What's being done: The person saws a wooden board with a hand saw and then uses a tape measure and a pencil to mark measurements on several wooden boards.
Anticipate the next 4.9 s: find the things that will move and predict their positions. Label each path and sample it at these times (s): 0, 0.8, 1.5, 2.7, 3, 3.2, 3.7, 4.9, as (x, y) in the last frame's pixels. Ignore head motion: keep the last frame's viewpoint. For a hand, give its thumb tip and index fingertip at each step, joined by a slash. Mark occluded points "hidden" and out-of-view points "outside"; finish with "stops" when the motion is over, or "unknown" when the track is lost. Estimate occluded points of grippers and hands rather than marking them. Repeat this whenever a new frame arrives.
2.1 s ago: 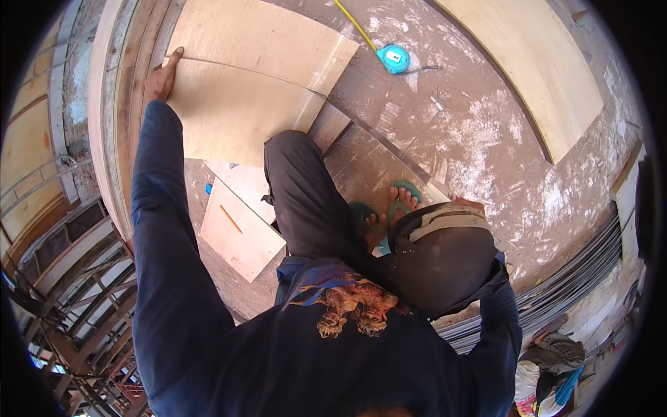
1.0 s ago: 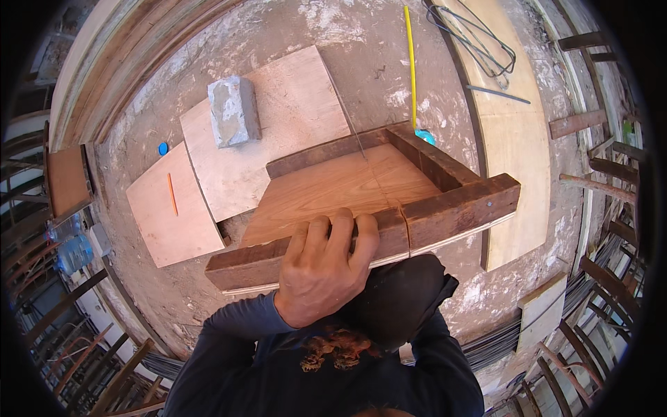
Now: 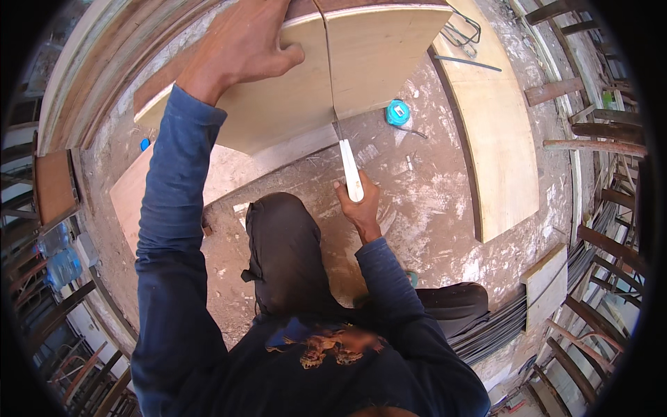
plywood panel with dark timber frame: (307, 78) (313, 119) (304, 78) (291, 74) (300, 56) (306, 36) (254, 7) (271, 46)
hand saw with white handle: (343, 143) (357, 202) (384, 236) (389, 193) (415, 184) (413, 168) (359, 68) (342, 93)
left hand: (305, 48)/(286, 1) (359, 54)/(306, 13) (326, 1)/outside (275, 133)/(298, 113) (250, 103)/(270, 65) (225, 86)/(245, 42) (217, 42)/(212, 3) (223, 99)/(237, 61)
right hand: (340, 183)/(348, 182) (353, 235)/(359, 240) (392, 294)/(396, 289) (393, 255)/(393, 249) (413, 261)/(411, 257) (414, 248)/(410, 244) (381, 181)/(383, 174) (386, 183)/(400, 143)

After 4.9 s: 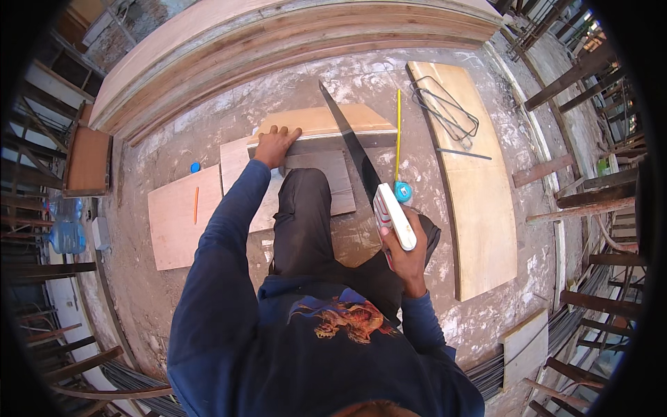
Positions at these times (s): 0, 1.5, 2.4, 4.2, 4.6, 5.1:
hand saw with white handle: (369, 177) (351, 191) (354, 207) (356, 219) (356, 222) (351, 202)
left hand: (281, 156)/(298, 131) (320, 169)/(320, 150) (335, 169)/(325, 143) stops
right hand: (384, 230)/(396, 209) (358, 243)/(366, 225) (356, 266)/(370, 243) (360, 259)/(369, 240) (359, 267)/(370, 246) (355, 251)/(367, 229)

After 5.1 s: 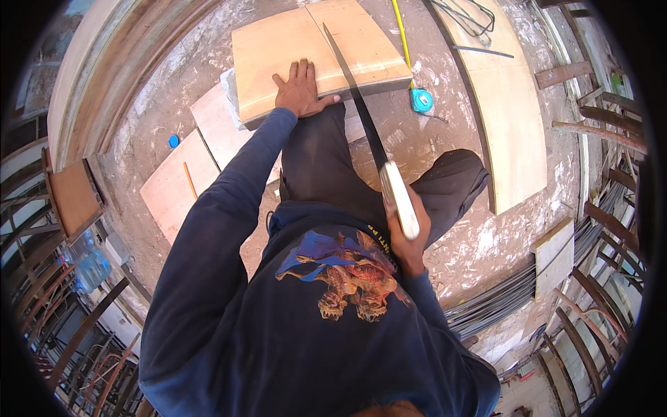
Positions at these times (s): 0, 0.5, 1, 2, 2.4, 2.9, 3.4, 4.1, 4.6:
hand saw with white handle: (373, 141) (359, 91) (353, 79) (365, 117) (362, 107) (371, 134) (383, 165) (357, 91) (365, 114)
right hand: (391, 202)/(401, 173) (382, 168)/(390, 144) (377, 151)/(385, 124) (387, 187)/(396, 159) (383, 177)/(391, 151) (391, 202)/(398, 177) (401, 226)/(407, 196) (381, 168)/(390, 145) (387, 181)/(394, 156)

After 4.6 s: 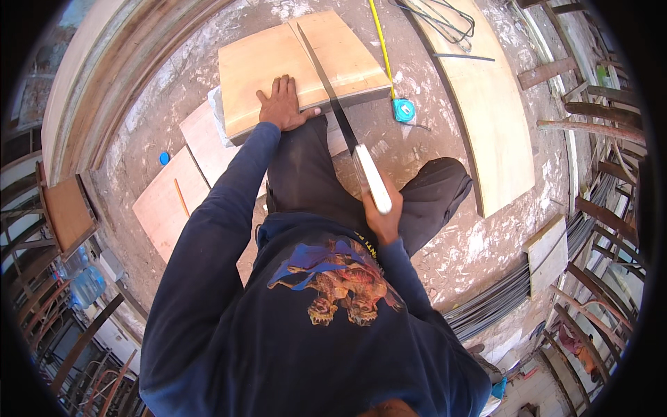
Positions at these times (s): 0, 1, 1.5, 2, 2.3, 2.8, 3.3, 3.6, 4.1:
hand saw with white handle: (346, 127) (364, 172) (362, 167) (352, 140) (358, 155) (367, 173) (365, 166) (350, 138) (363, 170)
right hand: (370, 192)/(375, 167) (383, 229)/(390, 201) (385, 228)/(389, 199) (373, 200)/(378, 178) (379, 216)/(383, 187) (388, 230)/(395, 201) (384, 219)/(389, 190) (372, 202)/(379, 175) (384, 224)/(389, 191)

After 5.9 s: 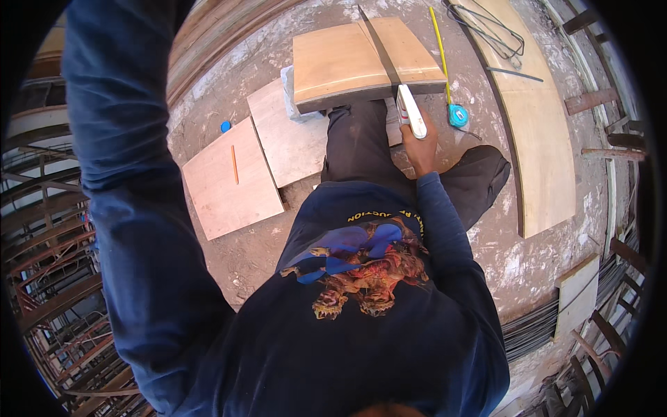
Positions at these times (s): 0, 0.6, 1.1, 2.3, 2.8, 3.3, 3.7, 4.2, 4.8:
plywood panel with dark timber frame: (363, 62) (365, 57) (349, 25) (348, 20) (347, 31) (351, 24) (339, 16) (339, 13) (346, 20)
hand saw with white handle: (391, 71) (395, 77) (366, 0) (404, 79) (395, 83) (415, 99) (393, 80) (401, 80) (383, 27)
right hand: (404, 127)/(413, 107) (402, 122)/(408, 100) (388, 53)/(390, 30) (424, 158)/(432, 122) (413, 159)/(422, 129) (434, 174)/(445, 137) (416, 155)/(423, 116) (421, 146)/(429, 110) (409, 108)/(416, 79)

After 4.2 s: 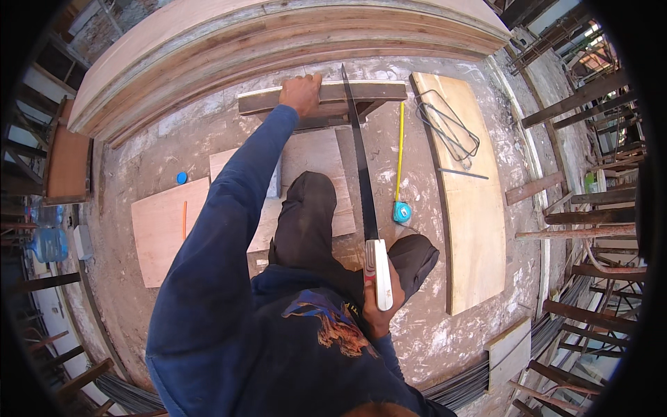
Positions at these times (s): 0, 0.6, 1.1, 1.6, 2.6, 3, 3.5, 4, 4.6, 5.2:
plywood panel with dark timber frame: (322, 101) (327, 112) (320, 91) (317, 91) stops
hand saw with white handle: (368, 201) (363, 139) (353, 92) (348, 90) (353, 146) (350, 131) (353, 155) (349, 134) (344, 84) (353, 152)
left hand: (312, 96)/(312, 83) (318, 114)/(321, 101) (309, 79)/(309, 64) (309, 73)/(309, 60) (308, 74)/(310, 58) (306, 72)/(307, 58) (306, 73)/(307, 57) (307, 80)/(308, 65) (307, 76)/(309, 61) (303, 75)/(303, 57)
right hand: (373, 261)/(386, 232) (366, 220)/(378, 194) (358, 159)/(366, 137) (352, 162)/(363, 134) (357, 209)/(367, 186) (351, 193)/(364, 171) (357, 219)/(369, 195) (352, 194)/(362, 170) (349, 155)/(358, 137) (355, 204)/(367, 181)

